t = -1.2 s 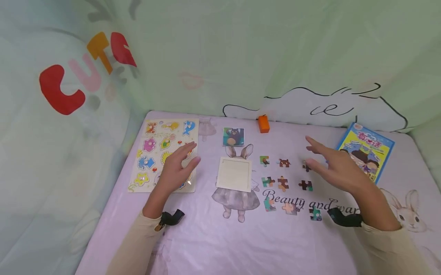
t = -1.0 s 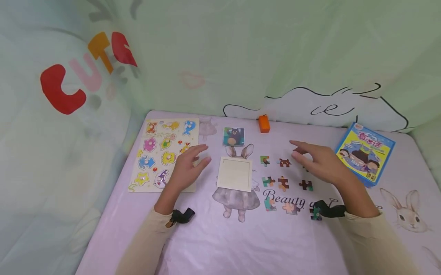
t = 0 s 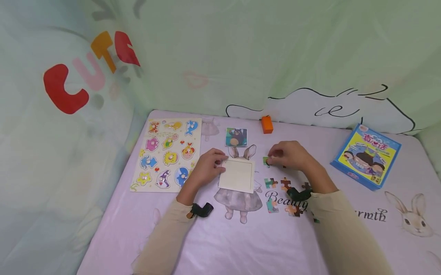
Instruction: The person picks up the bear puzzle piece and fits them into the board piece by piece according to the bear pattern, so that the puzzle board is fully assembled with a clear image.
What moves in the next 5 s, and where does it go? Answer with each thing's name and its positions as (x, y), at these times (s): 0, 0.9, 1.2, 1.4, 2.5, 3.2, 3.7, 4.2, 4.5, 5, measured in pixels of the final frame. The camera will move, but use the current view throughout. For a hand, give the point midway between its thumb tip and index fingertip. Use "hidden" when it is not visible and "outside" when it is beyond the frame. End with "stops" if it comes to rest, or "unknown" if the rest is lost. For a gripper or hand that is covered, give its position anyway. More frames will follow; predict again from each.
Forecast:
green corner jigsaw piece: (267, 161) (265, 160) (262, 160) (260, 159) (237, 163) (233, 165) stops
right hand: (278, 159) (277, 158) (274, 158) (272, 157) (250, 161) (245, 162) stops

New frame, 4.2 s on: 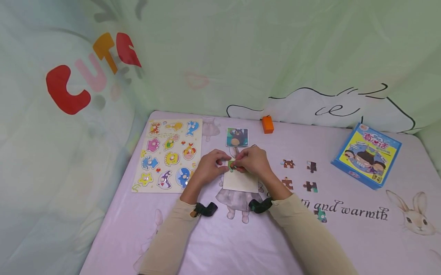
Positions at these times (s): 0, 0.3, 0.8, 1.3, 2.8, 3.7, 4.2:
right hand: (245, 162) (246, 162) (246, 163) (247, 167) (246, 167) (275, 157) (292, 156)

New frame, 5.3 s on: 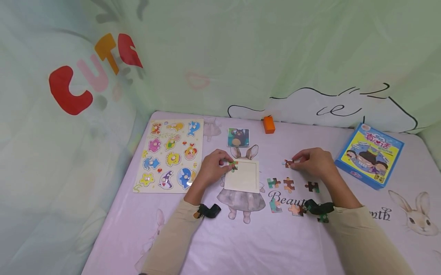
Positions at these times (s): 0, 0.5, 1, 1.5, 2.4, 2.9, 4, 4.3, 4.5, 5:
brown bear-face jigsaw piece: (289, 163) (289, 164) (289, 163) (290, 163) (282, 162) (275, 163) (256, 164) (251, 165) (248, 165) (243, 165)
right hand: (301, 162) (301, 163) (302, 163) (304, 164) (296, 161) (287, 160) (270, 161) (266, 162) (263, 162) (259, 162)

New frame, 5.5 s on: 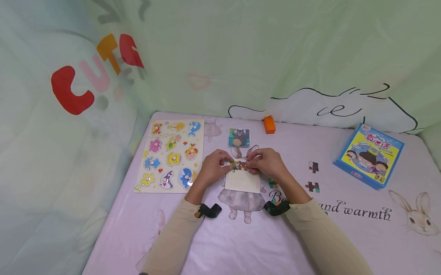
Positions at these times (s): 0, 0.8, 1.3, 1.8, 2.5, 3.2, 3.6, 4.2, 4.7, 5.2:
right hand: (257, 162) (257, 164) (258, 164) (259, 165) (259, 166) (258, 165) (258, 166) (258, 166) (268, 163) (292, 158)

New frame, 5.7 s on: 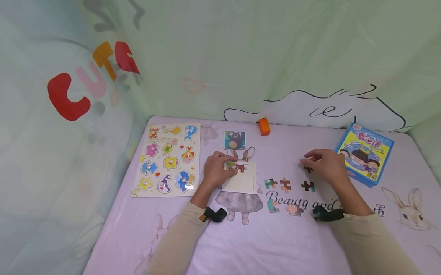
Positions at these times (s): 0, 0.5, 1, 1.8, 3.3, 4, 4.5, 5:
dark brown corner jigsaw piece: (309, 168) (309, 166) (308, 166) (305, 166) (255, 167) (247, 169) stops
right hand: (312, 159) (318, 165) (318, 166) (315, 164) (268, 163) (262, 165) stops

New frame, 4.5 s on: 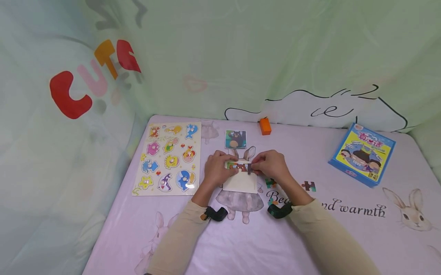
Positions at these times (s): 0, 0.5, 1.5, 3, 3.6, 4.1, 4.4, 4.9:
right hand: (262, 165) (263, 166) (263, 167) (269, 168) (277, 176) (281, 182) stops

